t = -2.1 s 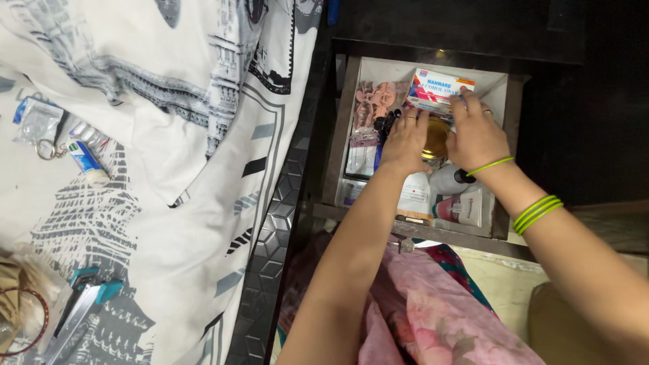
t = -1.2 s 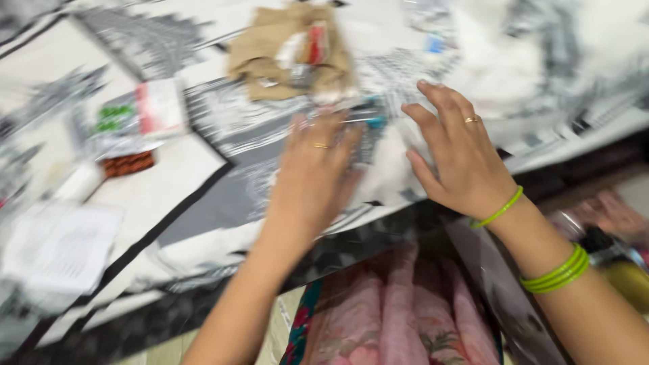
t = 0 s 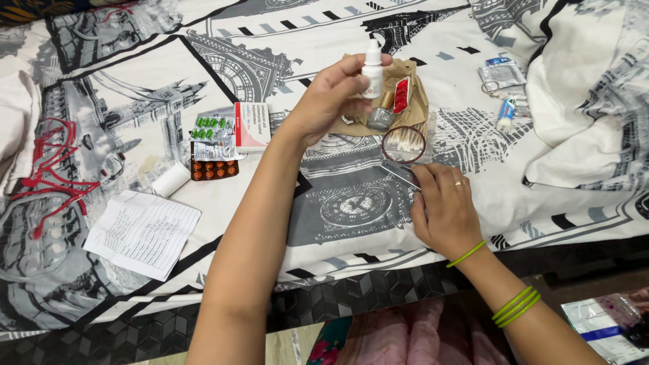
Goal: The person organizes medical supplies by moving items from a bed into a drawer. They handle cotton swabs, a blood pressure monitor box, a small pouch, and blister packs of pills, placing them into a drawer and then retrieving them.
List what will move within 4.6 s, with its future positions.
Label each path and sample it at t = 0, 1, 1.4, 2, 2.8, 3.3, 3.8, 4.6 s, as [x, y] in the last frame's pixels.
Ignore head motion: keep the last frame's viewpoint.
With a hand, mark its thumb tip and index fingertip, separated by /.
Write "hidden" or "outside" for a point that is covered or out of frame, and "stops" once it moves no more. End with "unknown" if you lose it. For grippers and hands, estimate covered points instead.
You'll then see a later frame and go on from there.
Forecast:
small white dropper bottle: [372, 71] [340, 99] [326, 76] [326, 77] [343, 90] [364, 95] [354, 94] [349, 96]
clear bag of cotton swabs: [409, 139] [409, 139] [409, 139] [409, 139] [497, 78] [400, 100] [390, 92] [385, 95]
crumpled tan bag: [390, 96] [368, 86] [368, 72] [377, 93] [344, 71] stops
small blue and white tube: [506, 113] [506, 113] [506, 113] [506, 113] [508, 108] [509, 105] [529, 87] [562, 65]
small silver and red blister strip: [520, 105] [520, 105] [520, 105] [520, 105] hidden hidden [513, 97] [538, 75]
left hand: [365, 82]/[385, 61] [354, 125]/[342, 87] [336, 75]/[332, 66] [336, 76]/[335, 67] [366, 69]/[371, 52] [390, 88]/[394, 88] [378, 80]/[384, 85] [370, 80]/[378, 83]
right hand: [417, 197]/[417, 164] [385, 182]/[390, 151] [388, 183]/[389, 155] [387, 183]/[389, 152] [498, 94]/[499, 87] [498, 106]/[531, 72] [516, 92]/[517, 70] [535, 63]/[543, 46]

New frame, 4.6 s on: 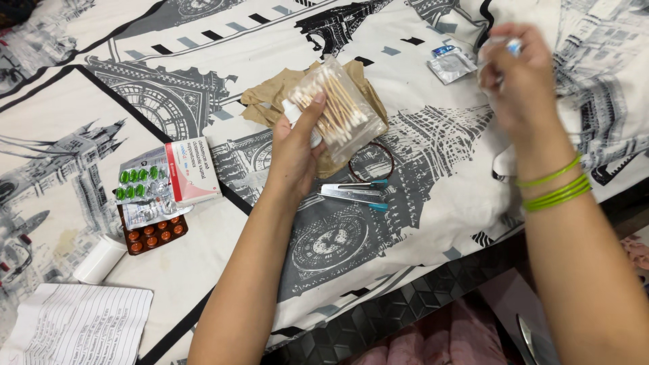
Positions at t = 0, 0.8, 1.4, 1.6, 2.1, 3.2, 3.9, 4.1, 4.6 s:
small white dropper bottle: [297, 119] [294, 114] [481, 239] [501, 238] [514, 236] [569, 240] [578, 240] [572, 243] [572, 243]
clear bag of cotton swabs: [338, 108] [334, 106] [547, 275] [562, 272] [582, 259] [639, 256] outside [644, 260] [643, 261]
silver and blue foil sachet: [450, 62] [445, 75] [533, 192] [569, 224] hidden hidden hidden hidden hidden
small silver and red blister strip: [491, 61] hidden hidden [605, 252] [647, 291] hidden hidden hidden hidden
left hand: [318, 96]/[327, 97] [316, 94]/[327, 96] [517, 251]/[526, 235] [546, 253]/[547, 241] [553, 238]/[557, 236] [601, 252]/[601, 257] [610, 253]/[613, 257] [606, 255]/[606, 260] [607, 255]/[605, 259]
right hand: [487, 48]/[491, 29] [442, 77]/[452, 62] [546, 201]/[534, 184] [570, 249]/[559, 225] outside [530, 279]/[521, 273] [532, 280]/[522, 280] [538, 280]/[525, 275] [557, 271]/[535, 255]

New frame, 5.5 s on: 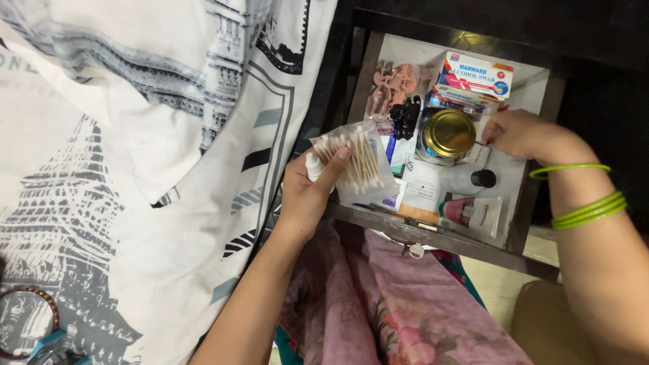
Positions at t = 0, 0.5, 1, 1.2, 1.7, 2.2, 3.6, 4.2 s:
clear bag of cotton swabs: [355, 162] [355, 160] [354, 161] [355, 160] [355, 159] [359, 161] [345, 150] [344, 151]
left hand: [344, 154]/[351, 150] [347, 153]/[353, 149] [348, 154]/[355, 147] [347, 154]/[354, 145] [346, 152]/[354, 145] [348, 152]/[354, 144] [325, 141]/[336, 132] [323, 141]/[335, 133]
right hand: [496, 144]/[486, 138] [526, 119]/[507, 110] [492, 148]/[487, 147] [488, 160]/[490, 157] [490, 153]/[495, 139] [508, 115]/[507, 116] [502, 128]/[495, 128] [497, 139]/[498, 129]

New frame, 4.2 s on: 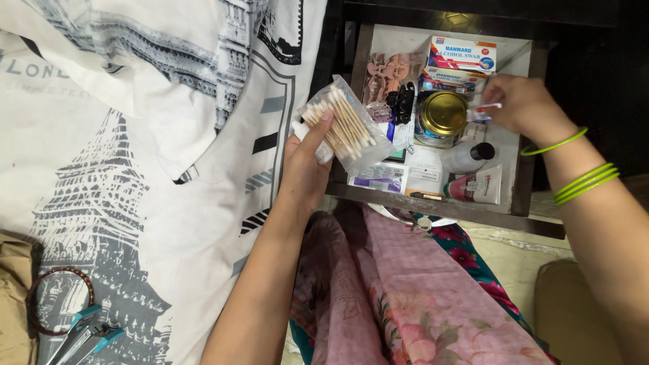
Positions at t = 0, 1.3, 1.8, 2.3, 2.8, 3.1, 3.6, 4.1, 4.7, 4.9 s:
small white dropper bottle: [312, 141] [328, 146] [326, 145] [326, 144] [325, 143] [326, 142] [326, 141] [326, 144] [340, 151] [351, 159]
clear bag of cotton swabs: [345, 125] [365, 133] [359, 129] [360, 131] [360, 133] [362, 134] [361, 133] [363, 135] [377, 152] [392, 174]
small blue and white tube: [483, 109] [492, 84] stops
silver and blue foil sachet: hidden [395, 110] [475, 127] [478, 111] [477, 113] [477, 109] [473, 98] hidden hidden hidden
left hand: [325, 116]/[335, 110] [342, 122]/[356, 116] [340, 120]/[352, 116] unknown
right hand: [490, 113]/[490, 104] [387, 134]/[381, 117] [485, 133]/[484, 123] [485, 115]/[482, 106] [486, 119]/[482, 108] [485, 118]/[477, 107] [487, 100]/[473, 90] [483, 95]/[475, 89] [472, 103]/[463, 94] [399, 162]/[391, 139]

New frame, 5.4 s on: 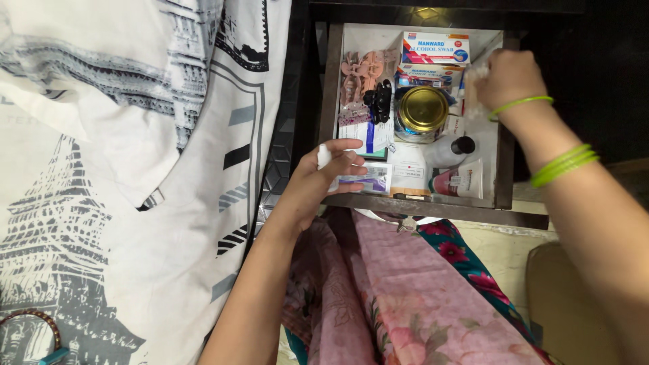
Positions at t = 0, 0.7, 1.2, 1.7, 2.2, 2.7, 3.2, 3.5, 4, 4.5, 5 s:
small white dropper bottle: [327, 164] [364, 179] [458, 121] [467, 121] [467, 121] [467, 121] hidden hidden hidden hidden hidden
clear bag of cotton swabs: [477, 89] [463, 86] [463, 86] [463, 86] [462, 90] [458, 90] hidden hidden hidden hidden hidden
left hand: [349, 157]/[360, 147] [362, 153]/[347, 135] [355, 156]/[356, 144] [350, 151]/[361, 148] [354, 154]/[363, 150] [353, 156]/[362, 150] [353, 159]/[363, 150] [361, 172]/[359, 153] [364, 195]/[362, 191] [111, 360]/[77, 332] outside
right hand: [478, 80]/[491, 72] [374, 183]/[368, 167] [474, 113]/[468, 106] [481, 109]/[480, 99] [467, 75]/[477, 56] [456, 91]/[479, 62] [463, 98]/[465, 89] [461, 96]/[462, 93] [413, 91]/[434, 68] [152, 237]/[122, 238] outside

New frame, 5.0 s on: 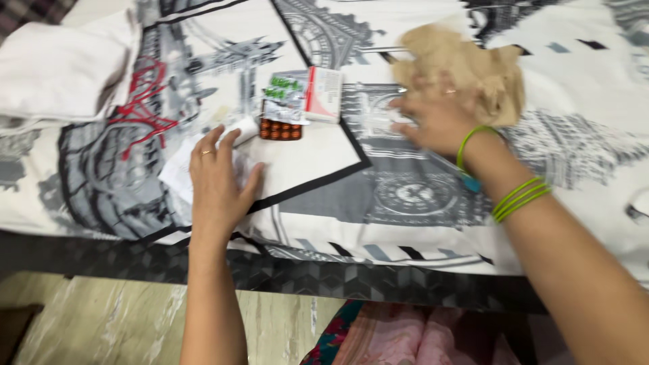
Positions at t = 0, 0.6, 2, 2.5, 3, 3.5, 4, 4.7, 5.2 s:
crumpled tan bag: [461, 73] [477, 60] [480, 79] stops
left hand: [260, 168]/[237, 131] [258, 164]/[236, 135] [470, 328]/[532, 325] [484, 327]/[538, 336] [476, 319]/[540, 324] [479, 320]/[534, 288] [479, 325]/[530, 293] [475, 327]/[521, 296] outside
right hand: [398, 131]/[396, 105] [444, 107]/[440, 73] outside outside outside outside outside outside outside

